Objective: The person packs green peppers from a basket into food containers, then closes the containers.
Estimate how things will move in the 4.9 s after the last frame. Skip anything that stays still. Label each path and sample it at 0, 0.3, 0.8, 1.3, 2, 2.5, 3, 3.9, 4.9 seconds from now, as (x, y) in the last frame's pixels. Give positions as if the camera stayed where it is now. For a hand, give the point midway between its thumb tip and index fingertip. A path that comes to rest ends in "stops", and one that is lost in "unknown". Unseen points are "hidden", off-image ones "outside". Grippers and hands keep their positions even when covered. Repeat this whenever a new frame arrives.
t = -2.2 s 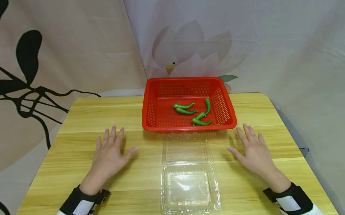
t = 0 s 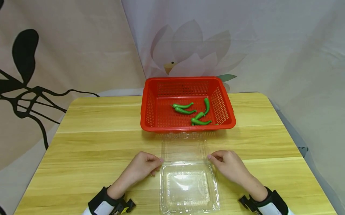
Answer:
clear plastic clamshell container: (187, 173) (187, 173) (186, 175) (186, 177) (186, 179) (185, 177) (183, 172) (179, 165) (176, 164)
left hand: (161, 164) (161, 164) (162, 165) (161, 170) (159, 175) (159, 172) (161, 166) (158, 162) (156, 162)
right hand: (205, 158) (205, 158) (205, 161) (205, 165) (206, 169) (205, 168) (203, 162) (196, 151) (202, 135)

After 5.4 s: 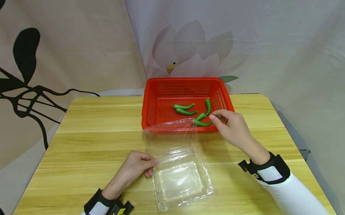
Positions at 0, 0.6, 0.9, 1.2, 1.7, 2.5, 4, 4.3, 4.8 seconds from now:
green pepper: (202, 124) (202, 124) (202, 124) (202, 124) (196, 122) (196, 122) (200, 106) (199, 105) (196, 115)
right hand: (209, 118) (204, 109) (198, 111) (195, 114) (195, 124) (199, 123) (197, 109) (195, 107) (189, 115)

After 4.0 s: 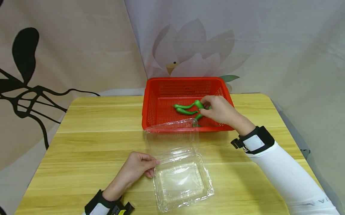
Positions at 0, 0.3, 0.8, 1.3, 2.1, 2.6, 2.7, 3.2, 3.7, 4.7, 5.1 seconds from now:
green pepper: (201, 106) (200, 105) (197, 116) (182, 138) (171, 171) (169, 174) (170, 173) (169, 171) (176, 170) stops
right hand: (198, 109) (195, 107) (190, 116) (177, 140) (169, 174) (172, 176) (173, 175) (175, 174) (174, 170) (195, 115) (198, 116)

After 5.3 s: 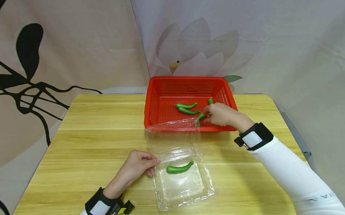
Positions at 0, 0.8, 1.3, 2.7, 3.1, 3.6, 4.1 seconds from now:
green pepper: (199, 126) (200, 126) (204, 122) (208, 123) (207, 121) (201, 117) (203, 103)
right hand: (201, 119) (207, 127) (207, 126) (205, 122) (204, 123) (200, 121) (200, 106)

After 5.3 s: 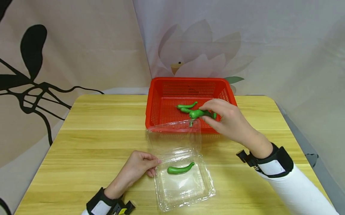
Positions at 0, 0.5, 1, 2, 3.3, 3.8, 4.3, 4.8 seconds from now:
green pepper: (201, 114) (187, 133) (177, 156) (176, 176) (177, 178) (183, 176) stops
right hand: (199, 117) (188, 134) (179, 156) (179, 179) (180, 178) (181, 157) (188, 126) (195, 104)

